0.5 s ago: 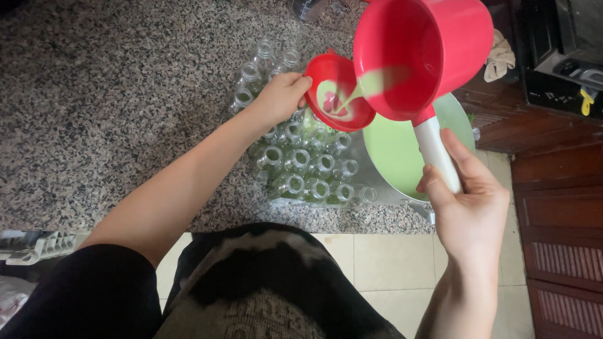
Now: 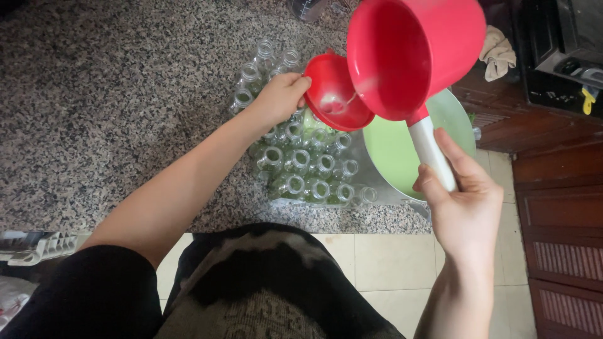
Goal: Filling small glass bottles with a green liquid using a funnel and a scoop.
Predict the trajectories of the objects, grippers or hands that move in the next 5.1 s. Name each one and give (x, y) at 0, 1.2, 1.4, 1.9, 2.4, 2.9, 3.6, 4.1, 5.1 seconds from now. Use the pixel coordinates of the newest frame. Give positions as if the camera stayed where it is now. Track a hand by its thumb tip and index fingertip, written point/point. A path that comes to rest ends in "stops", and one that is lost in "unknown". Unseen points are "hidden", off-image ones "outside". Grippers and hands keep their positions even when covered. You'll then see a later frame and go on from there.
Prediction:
red plastic funnel: (336, 93) (334, 93) (336, 92) (327, 95) (332, 94) (330, 86) (352, 114) (288, 122) hidden
red scoop with white handle: (414, 55) (419, 114) (449, 85) (401, 70) (415, 76) (453, 118) (429, 134) (388, 107) outside
left hand: (305, 81)/(312, 93) (298, 80)/(303, 96) (299, 80)/(302, 101) (300, 81)/(305, 102) (298, 82)/(304, 101) (291, 81)/(295, 98) (310, 103)/(313, 126) (240, 118)/(250, 149) outside
right hand: (423, 176)/(440, 134) (435, 179)/(443, 162) (455, 176)/(467, 149) (406, 175)/(418, 137) (427, 168)/(436, 140) (451, 190)/(455, 168) (426, 194)/(437, 175) (390, 189)/(387, 161) outside

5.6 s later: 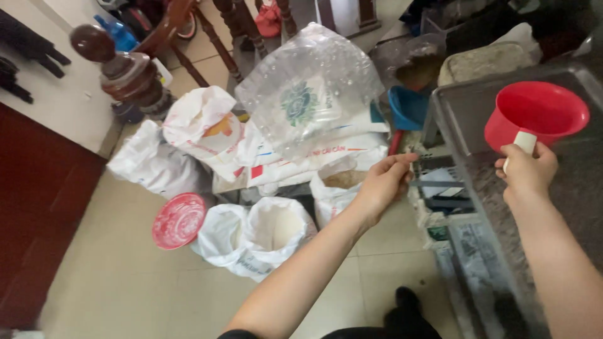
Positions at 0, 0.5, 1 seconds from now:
red scoop with white handle: (535, 117) (541, 107) (470, 58)
left hand: (404, 163)/(417, 158) (391, 144)/(401, 137) (336, 145)/(342, 136)
right hand: (508, 147)/(515, 141) (511, 142)/(515, 139) (434, 94)/(448, 70)

